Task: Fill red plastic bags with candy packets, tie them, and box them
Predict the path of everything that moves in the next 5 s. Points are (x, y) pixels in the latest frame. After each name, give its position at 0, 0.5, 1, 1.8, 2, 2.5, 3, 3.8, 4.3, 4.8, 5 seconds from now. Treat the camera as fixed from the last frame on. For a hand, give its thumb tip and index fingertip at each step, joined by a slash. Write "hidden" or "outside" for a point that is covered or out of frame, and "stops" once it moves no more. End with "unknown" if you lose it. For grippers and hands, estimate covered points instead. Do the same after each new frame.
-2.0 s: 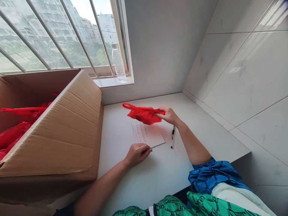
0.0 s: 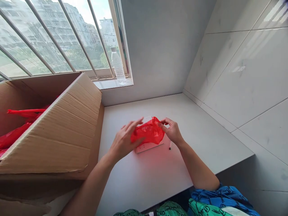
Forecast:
red candy packet with gold lettering: hidden hidden hidden hidden (138, 137) (137, 130) (141, 130) (140, 134) hidden hidden hidden
left hand: (142, 137)/(141, 124) (144, 151)/(141, 150) (145, 142)/(141, 133) (140, 136)/(139, 137) (137, 140)/(137, 138) (139, 134)/(136, 127) (140, 132)/(140, 128) (143, 142)/(140, 143) (142, 140)/(139, 143) (141, 139)/(141, 139) (141, 139)/(143, 135)
right hand: (159, 123)/(160, 123) (166, 121)/(164, 118) unknown

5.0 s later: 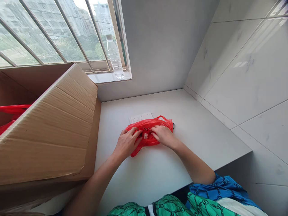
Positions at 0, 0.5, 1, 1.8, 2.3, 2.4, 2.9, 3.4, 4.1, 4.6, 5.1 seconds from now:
red candy packet with white label: (146, 136) (146, 136) (146, 136) (144, 129) (143, 135) (141, 130) (143, 132) (142, 136) stops
left hand: (140, 137)/(142, 133) (142, 139)/(142, 132) (140, 138)/(137, 137) (141, 138)/(143, 138) (142, 135)/(141, 134) (141, 133)/(140, 130) (140, 131)/(137, 134) (141, 133)/(140, 136) (139, 131)/(137, 136) stops
right hand: (154, 133)/(151, 133) (151, 131)/(152, 131) (145, 138)/(148, 136) (151, 125)/(150, 123) (149, 127)/(144, 125) (149, 128)/(144, 127) (147, 131)/(147, 134) (145, 134)/(145, 136) (148, 131)/(147, 135) (148, 129)/(150, 136) (149, 130)/(151, 136)

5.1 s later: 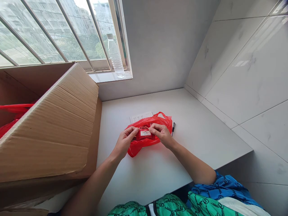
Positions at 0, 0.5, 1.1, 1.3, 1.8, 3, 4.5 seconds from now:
left hand: (138, 129)/(137, 136) (138, 129)/(137, 135) (138, 129)/(138, 135) (138, 129)/(139, 132) (143, 137)/(145, 130) (142, 134)/(143, 128) (138, 130)/(142, 127)
right hand: (150, 129)/(152, 135) (149, 129)/(152, 135) (149, 129)/(152, 134) (149, 129)/(152, 134) (150, 127)/(152, 133) (151, 132)/(146, 129) (150, 132)/(147, 129)

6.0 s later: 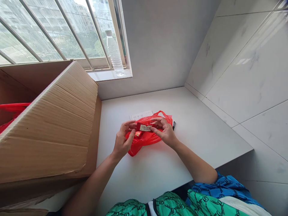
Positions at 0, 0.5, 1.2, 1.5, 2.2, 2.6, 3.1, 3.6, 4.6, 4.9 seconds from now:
red plastic bag: (147, 134) (147, 134) (147, 134) (147, 134) (147, 134) (147, 134) (148, 132) (144, 131) (145, 145) (146, 142)
red candy packet with white label: (145, 128) (145, 126) (145, 127) (145, 126) (146, 125) (146, 126) (154, 134) hidden hidden hidden
left hand: (135, 130)/(136, 124) (135, 132)/(137, 134) (135, 132)/(137, 135) (135, 132)/(137, 135) (137, 131)/(139, 130) (136, 131)/(139, 130) (129, 150)/(131, 144) (124, 149)/(121, 143) (137, 123)/(136, 116) (143, 130)/(130, 111)
right hand: (151, 129)/(151, 122) (154, 129)/(152, 133) (154, 130)/(153, 135) (154, 130)/(154, 135) (157, 128)/(157, 131) (157, 128)/(157, 131) (171, 113)/(170, 115) (174, 110)/(173, 113) (136, 132)/(134, 112) (143, 115)/(134, 116)

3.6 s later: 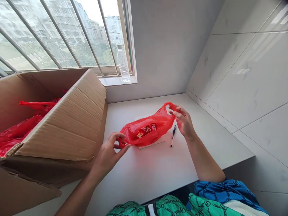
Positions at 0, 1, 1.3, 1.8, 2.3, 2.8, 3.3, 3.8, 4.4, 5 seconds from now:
red plastic bag: (147, 130) (148, 135) (149, 136) (147, 140) (146, 141) (146, 142) (146, 143) (144, 142) (148, 146) (144, 146)
left hand: (129, 144)/(126, 139) (143, 117)/(143, 111) (147, 126)/(137, 110) (139, 125)/(143, 118) (143, 126)/(145, 120) (143, 126)/(142, 123) (143, 124)/(140, 119) (133, 124)/(130, 118) (139, 156)/(140, 139) (148, 156)/(148, 139)
right hand: (174, 112)/(173, 115) (141, 126)/(140, 110) (147, 114)/(139, 114) (146, 130)/(144, 133) (152, 126)/(148, 128) (151, 132)/(148, 132) (152, 132)/(150, 135) (156, 137)/(155, 140) (160, 159)/(158, 133) (147, 158)/(145, 137)

